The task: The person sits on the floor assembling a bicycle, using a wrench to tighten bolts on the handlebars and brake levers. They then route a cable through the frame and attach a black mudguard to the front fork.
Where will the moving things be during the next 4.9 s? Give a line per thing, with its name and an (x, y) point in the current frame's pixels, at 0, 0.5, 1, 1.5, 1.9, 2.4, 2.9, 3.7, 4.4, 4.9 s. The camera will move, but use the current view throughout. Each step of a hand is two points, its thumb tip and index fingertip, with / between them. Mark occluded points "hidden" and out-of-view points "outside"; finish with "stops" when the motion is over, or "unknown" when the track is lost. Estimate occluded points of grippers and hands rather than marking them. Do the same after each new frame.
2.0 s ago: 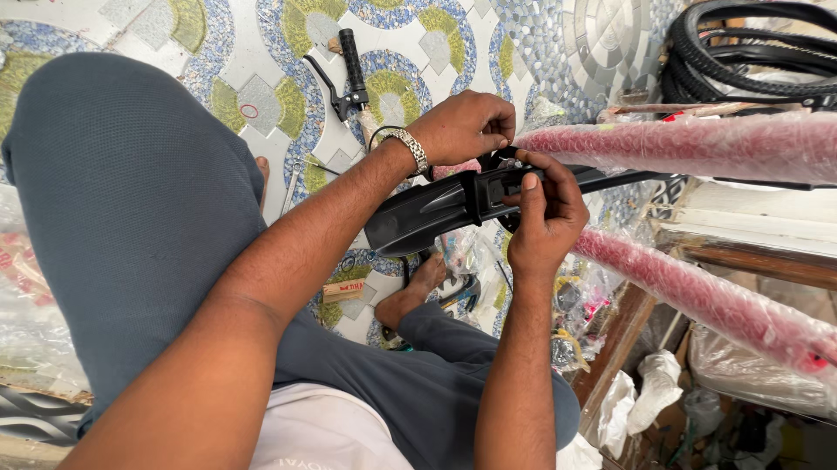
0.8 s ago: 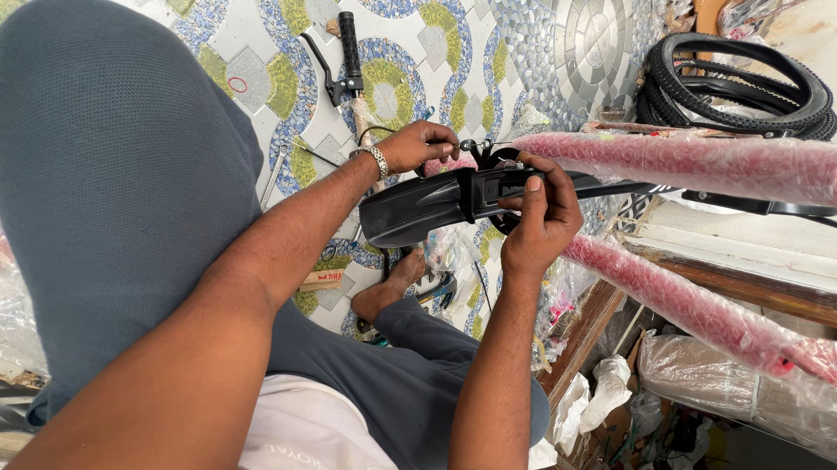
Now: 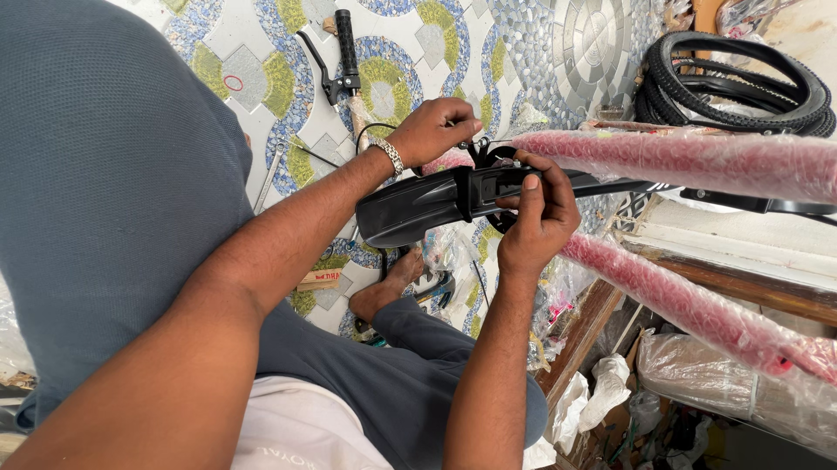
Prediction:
silver wrench: (267, 183) (267, 183) (267, 183) (267, 183) (267, 183) (267, 183) (267, 183) (403, 98) (472, 74) (484, 53)
black plastic mudguard: (504, 191) (503, 185) (508, 185) (513, 184) (512, 181) (505, 187) (501, 184) (515, 169) (504, 164) (503, 159)
left hand: (477, 127)/(462, 137) (484, 142)/(468, 138) (488, 145)/(465, 146) (477, 143)/(469, 138) (491, 133)/(473, 148) (484, 135)/(470, 131) unknown
right hand: (534, 175)/(532, 157) (532, 171)/(533, 153) (535, 168)/(534, 150) (533, 166)/(533, 146) (534, 162)/(532, 144) (528, 162)/(523, 146) (524, 156)/(523, 139) (536, 154)/(536, 135) (532, 146)/(532, 130) (531, 145)/(531, 126)

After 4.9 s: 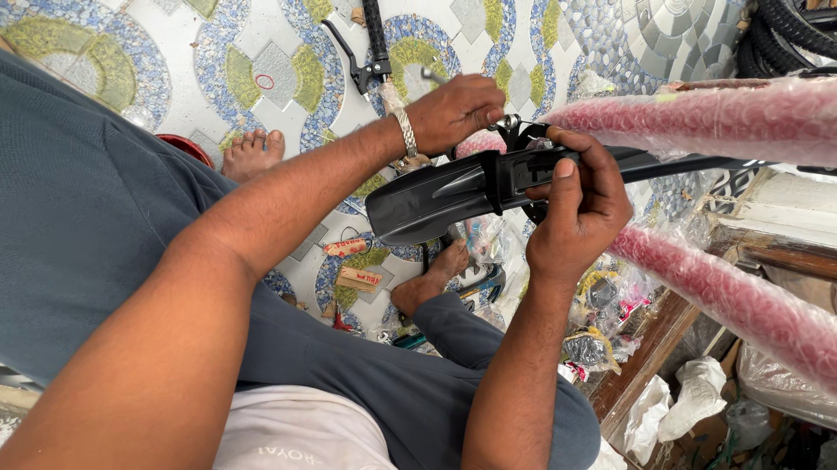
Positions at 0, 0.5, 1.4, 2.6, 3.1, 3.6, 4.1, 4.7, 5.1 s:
silver wrench: (464, 98) (472, 95) (468, 120) (478, 69) (444, 60) (453, 94) (453, 95) (510, 57) (515, 47)
black plastic mudguard: (534, 174) (531, 173) (529, 169) (514, 159) (523, 159) (522, 155) (519, 151) (524, 142) (519, 138)
left hand: (500, 113)/(485, 118) (502, 126)/(472, 99) (489, 119)/(459, 126) (476, 111)/(478, 45) (473, 108)/(437, 76) (478, 107)/(459, 115) (483, 114)/(461, 119) (491, 82)/(460, 29) (495, 84)/(479, 38)
right hand: (567, 158)/(568, 136) (563, 157)/(564, 134) (560, 152)/(561, 130) (545, 149)/(545, 128) (535, 155)/(556, 111) (535, 155)/(557, 111) (537, 158)/(554, 119) (546, 136)/(552, 106) (541, 131)/(546, 100)

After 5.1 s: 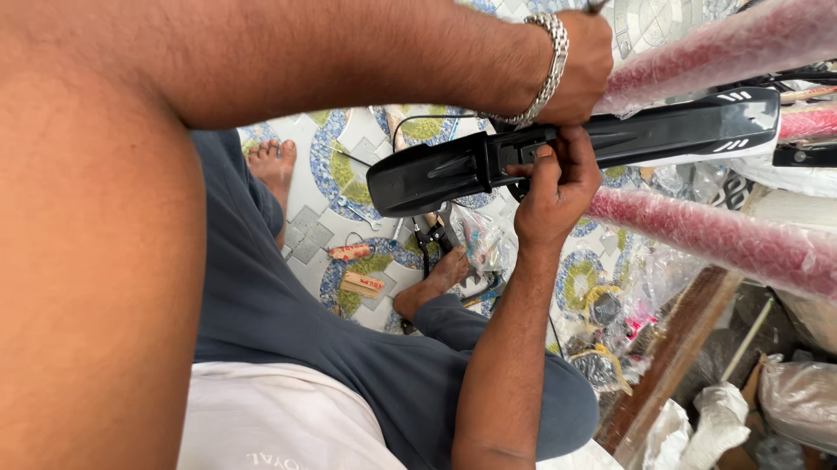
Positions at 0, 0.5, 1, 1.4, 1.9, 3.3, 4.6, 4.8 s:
silver wrench: (525, 64) (533, 49) (476, 70) (479, 70) (507, 75) (517, 62) (549, 296) (436, 253)
black plastic mudguard: (526, 154) (525, 169) (529, 170) (526, 164) (522, 152) (556, 148) (561, 170) (556, 186)
red bubble-wrapped bicycle fork: (680, 148) (680, 148) (680, 148) (797, 186) (738, 186) (688, 134) (639, 117) (567, 130)
left hand: (503, 101)/(488, 57) (499, 101)/(483, 70) (479, 104)/(440, 67) (482, 92)/(457, 73) (451, 69)/(446, 48) (430, 9)/outside (615, 275)/(685, 214) (627, 298)/(650, 237)
right hand: (548, 148)/(553, 118) (542, 156)/(551, 119) (552, 159)/(561, 119) (550, 159)/(564, 121) (548, 154)/(567, 116) (574, 146)/(613, 112) (549, 239)/(545, 231) (417, 212)/(413, 213)

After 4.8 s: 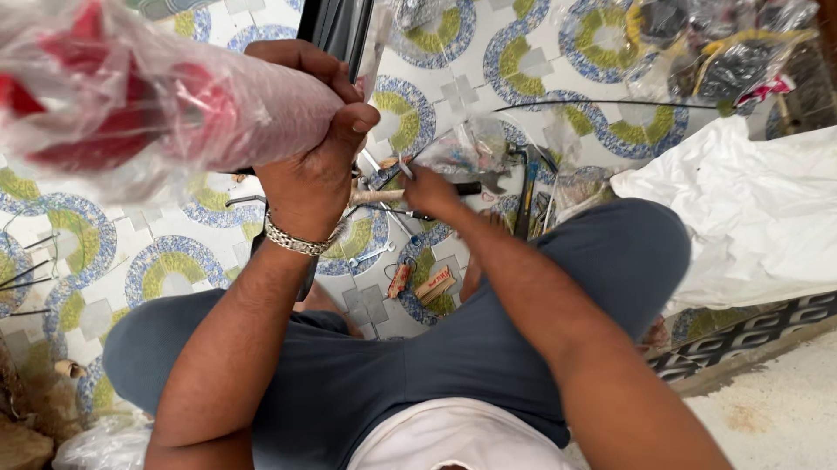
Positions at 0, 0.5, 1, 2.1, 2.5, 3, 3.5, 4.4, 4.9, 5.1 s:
silver wrench: (421, 191) (412, 270) hidden (466, 254) stops
black plastic mudguard: (320, 91) (288, 273) (337, 53) stops
red bubble-wrapped bicycle fork: (209, 111) (198, 125) outside stops
black brake cable: (408, 213) (408, 213) hidden (350, 191) (344, 200) (347, 203) (349, 203) (340, 194) stops
left hand: (379, 103)/(317, 54) (364, 118)/(329, 99) (86, 201)/(30, 144) (323, 166)/(328, 163) (328, 167)/(328, 168) (330, 165)/(336, 167) (332, 161)/(340, 165) (306, 150)/(303, 152) (309, 157)/(316, 159) (308, 154)/(312, 156)
right hand: (402, 178)/(405, 179) (404, 255)/(402, 244) (383, 225)/(379, 209) (329, 171)/(326, 180) (333, 175)/(330, 180) (330, 173)/(329, 177) (326, 173)/(326, 175) (319, 166)/(318, 172) stops

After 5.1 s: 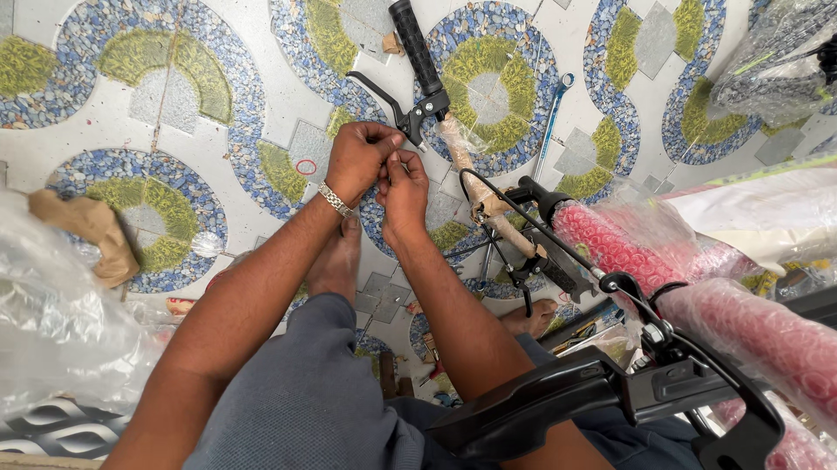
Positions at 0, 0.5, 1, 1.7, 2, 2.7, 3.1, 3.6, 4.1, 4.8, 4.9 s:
black brake cable: (386, 209) (383, 201) (388, 202) (407, 236) (393, 225) (389, 229) (386, 230) (387, 233) (390, 239) (403, 243) (409, 249)
black brake lever: (394, 107) (394, 107) (394, 107) (382, 105) (380, 104) stops
left hand: (398, 137)/(398, 139) (391, 135)/(388, 131) (399, 128)/(389, 123) (393, 148)/(412, 138) (395, 146)/(409, 139) (397, 151)/(408, 140) stops
right hand: (394, 153)/(387, 159) (395, 144)/(386, 146) (400, 148)/(395, 156) (412, 163)/(413, 159) (413, 156)/(410, 152) (416, 151)/(403, 165) (418, 151)/(404, 163) (416, 152)/(404, 161) (418, 150)/(404, 167) (413, 167)/(412, 168) (414, 162)/(414, 164)

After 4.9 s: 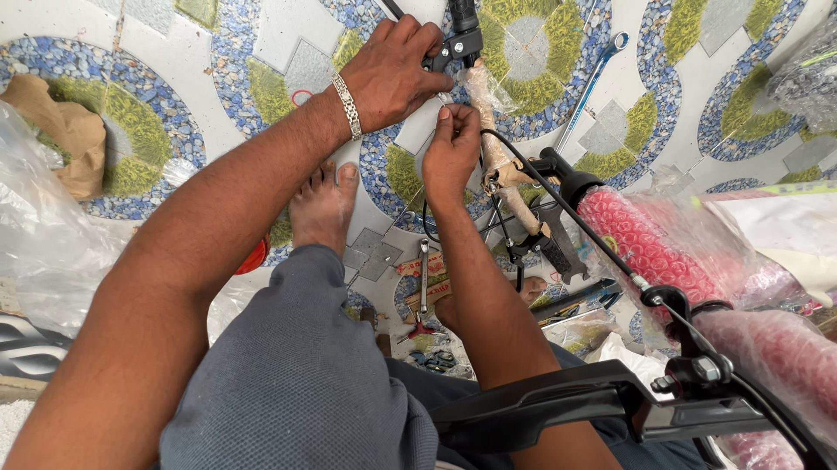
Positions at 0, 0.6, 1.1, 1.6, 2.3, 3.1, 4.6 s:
black brake cable: (425, 205) (428, 210) (428, 211) (427, 207) (430, 209) (442, 147) (390, 183)
black brake lever: (413, 31) (410, 31) (418, 36) (414, 29) (418, 35) (419, 33) outside
left hand: (431, 96)/(444, 87) (432, 102)/(436, 93) (433, 100)/(437, 92) (432, 94)/(432, 90) (435, 91)/(437, 78) (433, 98)/(433, 98) (410, 65)/(442, 50)
right hand: (446, 107)/(445, 109) (446, 106)/(445, 109) (449, 106)/(443, 114) (446, 121)/(450, 103) (441, 116)/(437, 118) (425, 146)/(439, 142) (448, 274)/(451, 261)

